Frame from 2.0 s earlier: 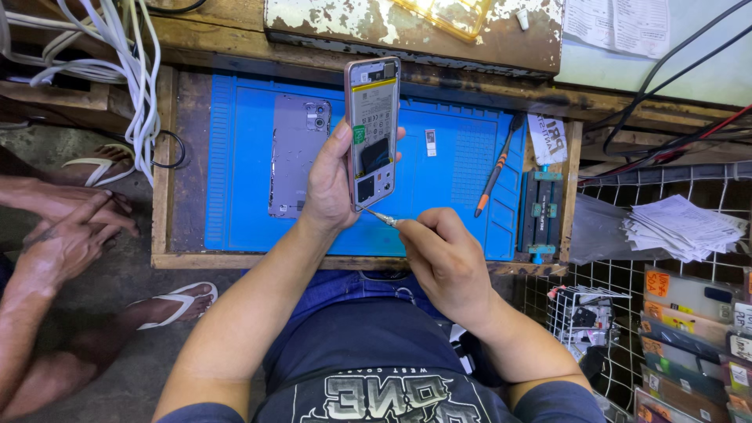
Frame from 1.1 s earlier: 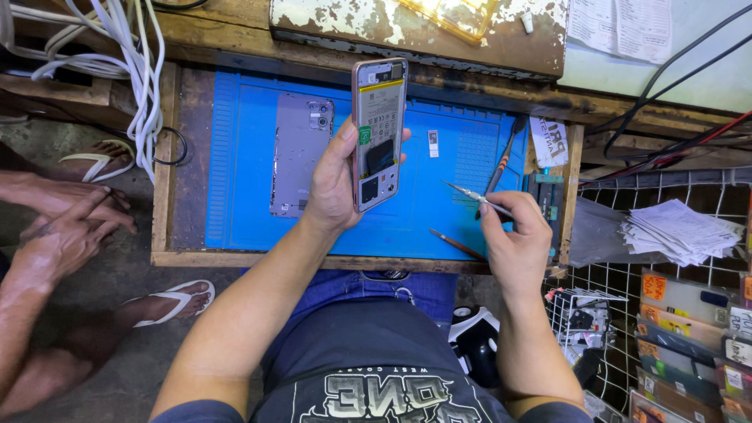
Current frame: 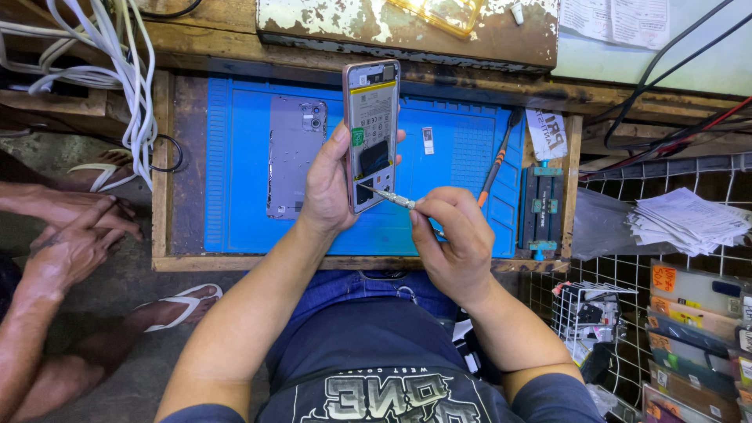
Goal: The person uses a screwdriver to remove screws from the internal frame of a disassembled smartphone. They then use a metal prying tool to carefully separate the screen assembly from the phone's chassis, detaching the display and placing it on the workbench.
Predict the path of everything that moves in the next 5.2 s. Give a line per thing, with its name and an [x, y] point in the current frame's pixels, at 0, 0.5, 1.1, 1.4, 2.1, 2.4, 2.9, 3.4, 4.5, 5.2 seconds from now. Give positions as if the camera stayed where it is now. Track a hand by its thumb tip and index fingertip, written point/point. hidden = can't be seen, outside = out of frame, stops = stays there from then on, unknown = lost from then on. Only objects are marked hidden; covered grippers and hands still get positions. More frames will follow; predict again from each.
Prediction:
silver precision screwdriver: [409, 204] [407, 205] [407, 205] [407, 205] [412, 204] [464, 191] [422, 199] stops
right hand: [413, 210]/[420, 204] [411, 210]/[417, 204] [403, 213]/[415, 205] [408, 212]/[416, 185] [421, 216]/[415, 206] [466, 193]/[470, 182] [425, 209]/[426, 200] [424, 208]/[424, 197] [424, 202]/[430, 183] [421, 200]/[425, 180]

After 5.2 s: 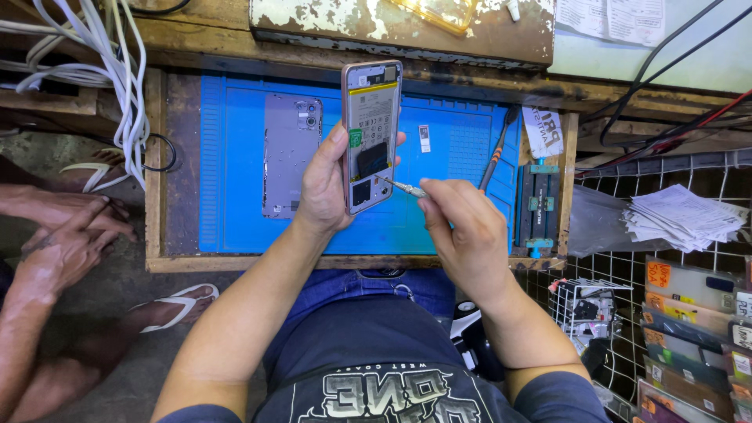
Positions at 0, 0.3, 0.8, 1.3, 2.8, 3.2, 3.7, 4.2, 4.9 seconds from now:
smartphone body with black screen: [372, 136] [371, 134] [362, 133] [363, 132] [405, 163] [412, 166] stops
pink phone chassis frame: [372, 136] [371, 134] [362, 133] [363, 132] [415, 153] [421, 156] [423, 156] stops
silver precision screwdriver: [423, 195] [427, 195] [502, 190] [492, 201] hidden [505, 233] stops
left hand: [339, 129]/[378, 103] [338, 127]/[377, 101] [325, 118]/[375, 94] [327, 120]/[375, 97] [422, 196]/[388, 120] [424, 192]/[394, 123] [424, 192]/[395, 124] [421, 190]/[394, 123] [425, 196]/[399, 127]
right hand: [420, 199]/[424, 178] [428, 208]/[423, 191] [505, 193]/[507, 185] [491, 208]/[498, 199] [450, 176]/[446, 152] [463, 176]/[445, 152] [465, 178]/[441, 154] [463, 171]/[440, 149] [460, 170]/[435, 149]

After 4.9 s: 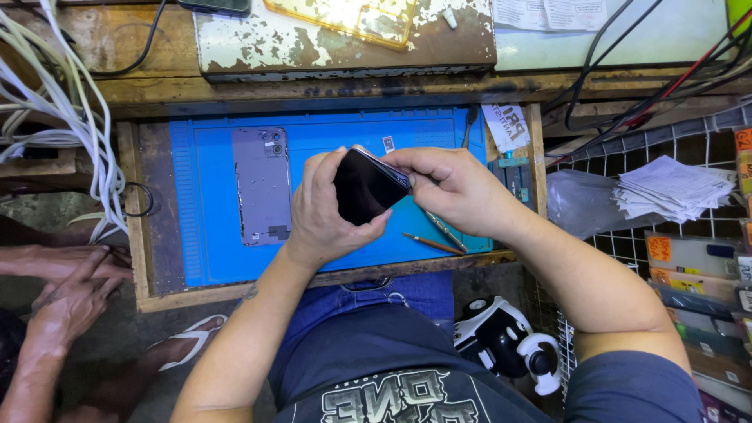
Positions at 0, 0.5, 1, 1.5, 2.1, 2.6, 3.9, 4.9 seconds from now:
smartphone body with black screen: [369, 186] [382, 193] [399, 205] [399, 212] [392, 215] [375, 172] [353, 176] [350, 174]
pink phone chassis frame: [376, 176] [390, 184] [405, 196] [404, 203] [396, 207] [378, 166] [355, 173] [353, 172]
left hand: [387, 208]/[342, 148] [395, 222]/[361, 155] [404, 227]/[389, 169] [403, 232]/[396, 178] [389, 240]/[411, 184] [387, 192]/[328, 127] [380, 203]/[327, 129] [385, 202]/[336, 136]
right hand: [412, 179]/[385, 162] [427, 193]/[396, 166] [434, 194]/[403, 168] [431, 199]/[405, 179] [440, 199]/[422, 193] [449, 213]/[445, 198] [405, 219]/[395, 201] [396, 217]/[388, 208]

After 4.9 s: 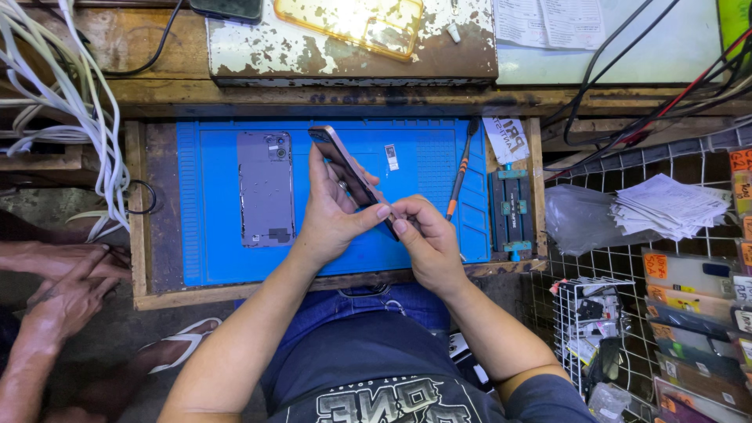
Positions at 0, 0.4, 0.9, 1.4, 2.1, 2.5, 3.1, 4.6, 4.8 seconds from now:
pink phone chassis frame: [356, 176] [359, 175] [360, 176] [360, 177] [359, 177] [364, 177] [363, 172] [371, 176] [372, 177]
left hand: [387, 208]/[340, 141] [389, 206]/[347, 144] [389, 209]/[343, 140] [389, 210]/[346, 142] [388, 212]/[343, 137] [391, 217]/[329, 132] [388, 212]/[315, 131] [393, 217]/[322, 139] [393, 217]/[322, 139]
right hand: [397, 222]/[389, 213] [403, 219]/[394, 209] [403, 217]/[394, 210] [401, 220]/[393, 211] [397, 224]/[390, 215] [402, 209]/[404, 163] [388, 190]/[381, 136] [403, 179]/[389, 159] [403, 176]/[388, 159]

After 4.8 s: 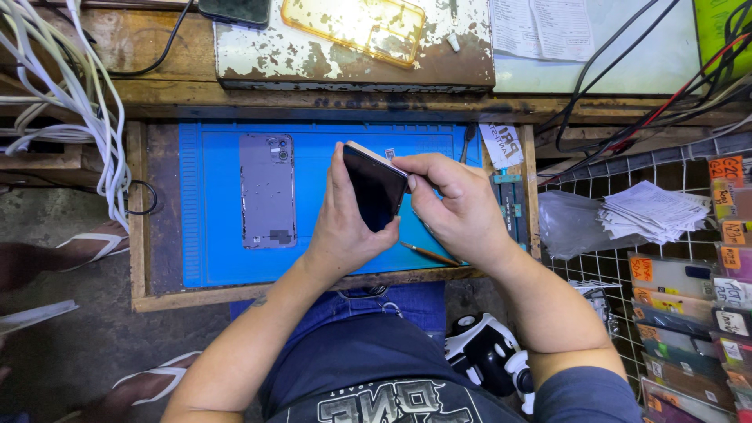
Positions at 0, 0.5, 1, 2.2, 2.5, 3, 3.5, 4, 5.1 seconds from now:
smartphone body with black screen: [375, 186] [375, 182] [378, 177] [365, 192] [365, 194] [369, 205] [388, 215] [367, 159] [356, 153]
pink phone chassis frame: [380, 180] [380, 176] [383, 173] [367, 190] [367, 191] [370, 205] [391, 212] [378, 146] [372, 130]
left hand: [397, 220]/[331, 143] [402, 217]/[333, 142] [399, 222]/[343, 134] [343, 209]/[383, 155] [339, 212]/[385, 165] [343, 224]/[392, 180] [340, 192]/[388, 211] [392, 191]/[346, 109] [377, 172]/[336, 105]
right hand: [411, 179]/[397, 163] [412, 168]/[393, 155] [410, 162]/[397, 138] [374, 264]/[369, 244] [387, 266]/[377, 250] [389, 278]/[377, 264] [419, 230]/[410, 210] [386, 158]/[377, 144] [384, 150]/[378, 125]

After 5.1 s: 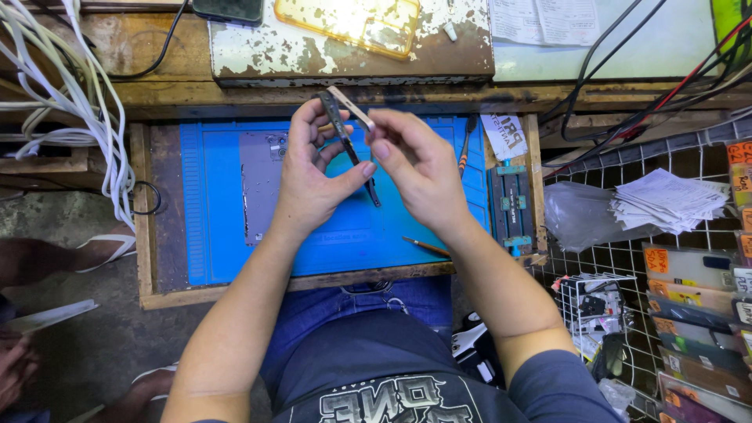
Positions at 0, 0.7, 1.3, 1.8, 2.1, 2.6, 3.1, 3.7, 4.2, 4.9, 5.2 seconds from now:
smartphone body with black screen: [351, 149] [350, 129] [349, 129] [350, 131] [351, 133] [349, 132] [335, 137] [333, 138] stops
pink phone chassis frame: [365, 125] [367, 124] [365, 124] [366, 123] [370, 123] [364, 125] [349, 129] [348, 126] [345, 124] [342, 121] [337, 122]
left hand: [373, 168]/[331, 101] [381, 144]/[323, 102] [377, 143]/[319, 99] [378, 144]/[320, 98] [377, 144]/[320, 99] [374, 147]/[320, 100] [355, 137]/[304, 108] [353, 133]/[301, 106] [353, 126]/[298, 99] [350, 123]/[296, 101] [344, 122]/[292, 101]
right hand: [378, 145]/[371, 120] [383, 163]/[380, 152] [382, 162]/[379, 157] [382, 161]/[380, 155] [384, 161]/[381, 155] [382, 166]/[379, 158] [396, 191]/[391, 177] [393, 188]/[388, 175] [391, 182]/[388, 173] [390, 177]/[382, 161] [391, 180]/[385, 163]

